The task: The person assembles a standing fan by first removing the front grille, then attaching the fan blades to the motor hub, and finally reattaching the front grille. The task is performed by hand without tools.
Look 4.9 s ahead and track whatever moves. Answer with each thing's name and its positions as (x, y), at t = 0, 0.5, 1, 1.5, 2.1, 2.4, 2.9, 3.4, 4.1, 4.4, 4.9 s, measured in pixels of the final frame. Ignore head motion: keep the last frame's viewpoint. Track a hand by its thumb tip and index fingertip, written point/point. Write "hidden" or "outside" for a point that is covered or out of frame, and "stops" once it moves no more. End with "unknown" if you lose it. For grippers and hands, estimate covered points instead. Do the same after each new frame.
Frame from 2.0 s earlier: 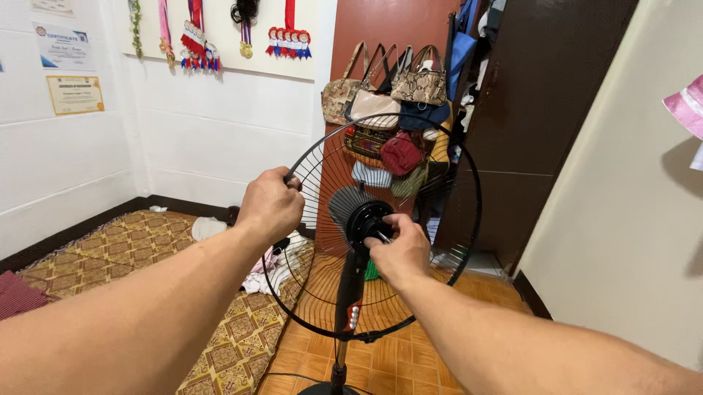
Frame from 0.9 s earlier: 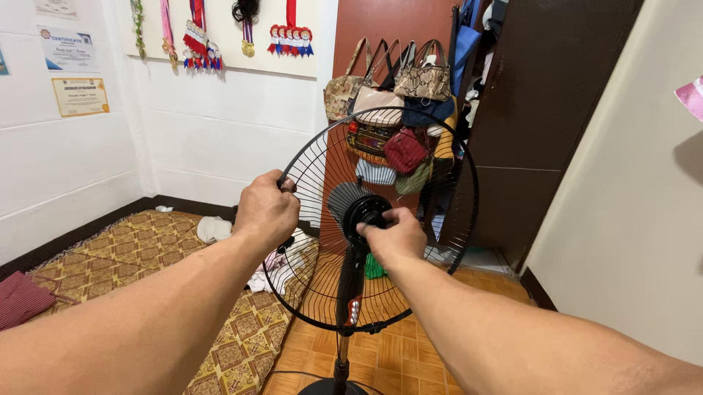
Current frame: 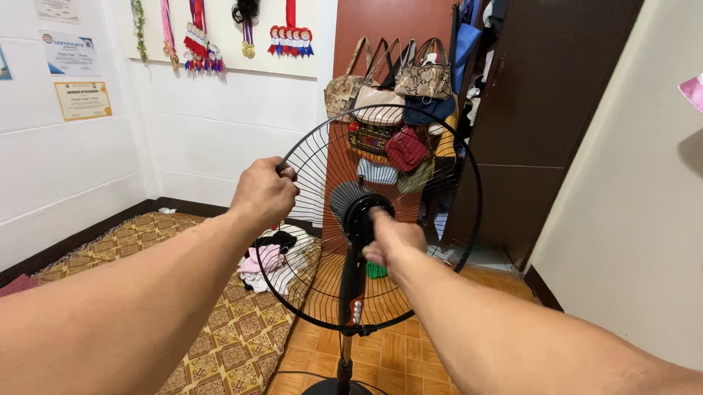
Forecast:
right hand: (375, 211)/(383, 233) (359, 229)/(391, 214) (367, 209)/(380, 243) (388, 208)/(391, 235) (376, 213)/(383, 238) (385, 216)/(386, 245) (365, 218)/(389, 230) (392, 219)/(379, 225) (376, 217)/(387, 229) (359, 220)/(386, 230) (358, 217)/(385, 242)

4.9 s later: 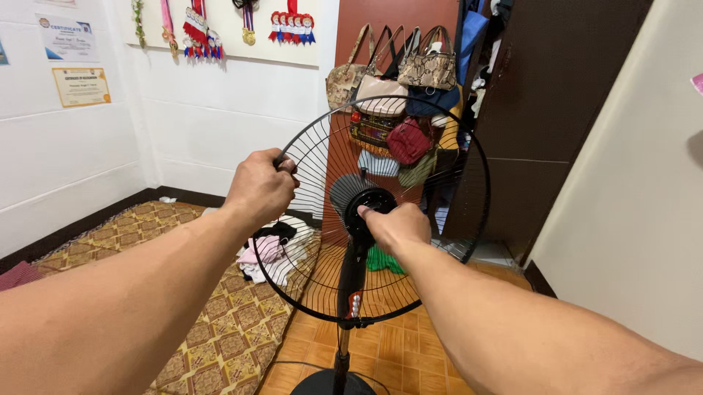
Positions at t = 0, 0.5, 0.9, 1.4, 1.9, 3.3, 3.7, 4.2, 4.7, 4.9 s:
black standing fan with rear wire grille: (371, 208) (368, 208) (368, 209) (365, 208) (365, 212) outside stops
left hand: (289, 167)/(291, 181) (286, 165)/(289, 181) (286, 163)/(293, 179) (282, 162)/(289, 180) (280, 165)/(287, 181) (125, 384)/(107, 391) outside outside outside outside
right hand: (360, 210)/(388, 235) (391, 217)/(367, 228) (365, 201)/(396, 233) (377, 198)/(375, 231) (383, 201)/(363, 233) (263, 390)/outside outside outside outside outside

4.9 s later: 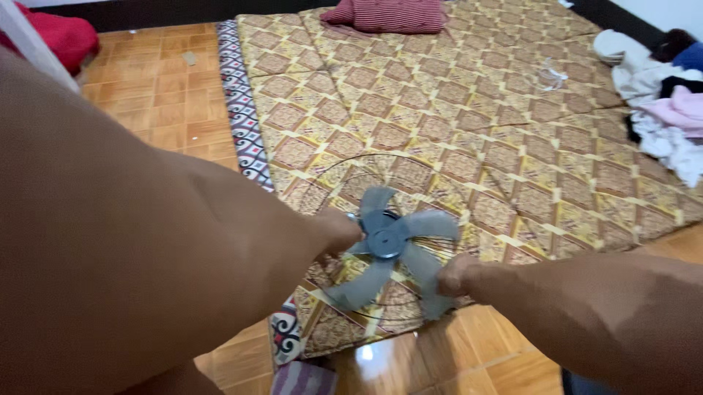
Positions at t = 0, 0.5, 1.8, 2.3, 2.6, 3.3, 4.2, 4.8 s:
grey five-blade fan propeller: (386, 240) (405, 195) hidden hidden hidden hidden hidden hidden
left hand: (364, 236)/(351, 242) (405, 177)/(380, 180) unknown
right hand: (426, 282)/(433, 264) (469, 246)/(463, 244) unknown

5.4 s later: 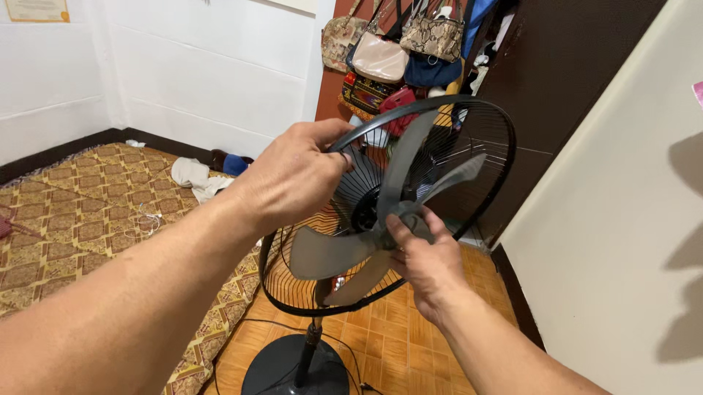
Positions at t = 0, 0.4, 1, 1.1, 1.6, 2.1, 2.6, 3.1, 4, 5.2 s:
black standing fan with rear wire grille: (376, 206) (386, 214) (396, 217) (408, 215) (426, 216) (425, 214) (428, 215) (426, 216) (357, 166) (360, 181)
grey five-blade fan propeller: (402, 225) (410, 236) (410, 246) (416, 244) (431, 247) (426, 246) (426, 250) (427, 248) (362, 188) (367, 212)
left hand: (345, 154)/(356, 148) (358, 181)/(375, 161) (367, 209)/(376, 179) (381, 223)/(375, 188) (400, 256)/(387, 226) (397, 246)/(389, 219) (402, 247)/(391, 225) (391, 253)/(384, 231) (296, 128)/(320, 113) (275, 178)/(278, 158)
right hand: (391, 220)/(407, 209) (398, 233)/(418, 224) (385, 264)/(422, 228) (390, 266)/(426, 230) (406, 270)/(439, 238) (400, 282)/(416, 261) (426, 274)/(446, 285) (418, 258)/(436, 259) (361, 178)/(384, 185) (360, 207)/(387, 211)

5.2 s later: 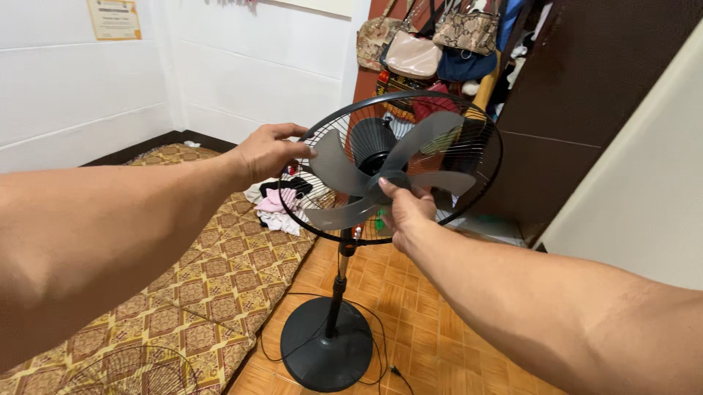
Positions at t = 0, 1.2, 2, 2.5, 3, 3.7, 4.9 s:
black standing fan with rear wire grille: (384, 167) (386, 160) (399, 181) stops
grey five-blade fan propeller: (390, 187) (388, 184) (410, 190) stops
small dark blade cap: hidden hidden outside outside outside outside (254, 215)
left hand: (313, 152)/(314, 139) (307, 129)/(315, 136) (274, 155)/(274, 138) (82, 334)/(87, 336) outside outside (246, 211)/(254, 206)
right hand: (384, 180)/(409, 187) (405, 169)/(387, 190) (425, 198)/(404, 212) (216, 333)/(218, 337) outside outside (269, 202)/(253, 210)

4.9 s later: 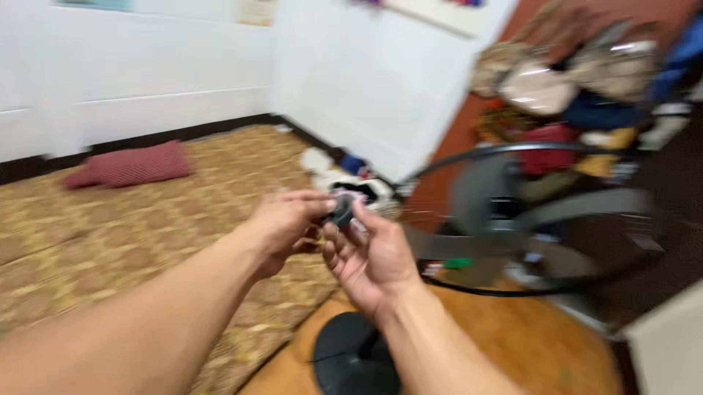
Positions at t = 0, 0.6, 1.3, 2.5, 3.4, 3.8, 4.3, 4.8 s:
black standing fan with rear wire grille: (511, 214) (490, 210) (492, 201) (502, 201) stops
grey five-blade fan propeller: (500, 236) (500, 236) (500, 236) (500, 236) (519, 222) stops
small dark blade cap: (342, 210) (505, 267) (528, 241) (533, 232) (527, 236) (523, 232) (527, 235) (521, 233)
left hand: (334, 203)/(341, 200) (486, 148)/(470, 151) (502, 111)/(470, 130) (507, 113)/(474, 143) (499, 164)/(473, 161) (498, 170)/(466, 166) (505, 167)/(470, 165) (493, 168)/(473, 162)
right hand: (360, 202)/(343, 205) (523, 268)/(512, 268) (523, 247)/(534, 240) (524, 235)/(540, 232) (539, 233)/(537, 238) (531, 231)/(528, 232) (534, 238)/(537, 237) (547, 239)/(530, 244)

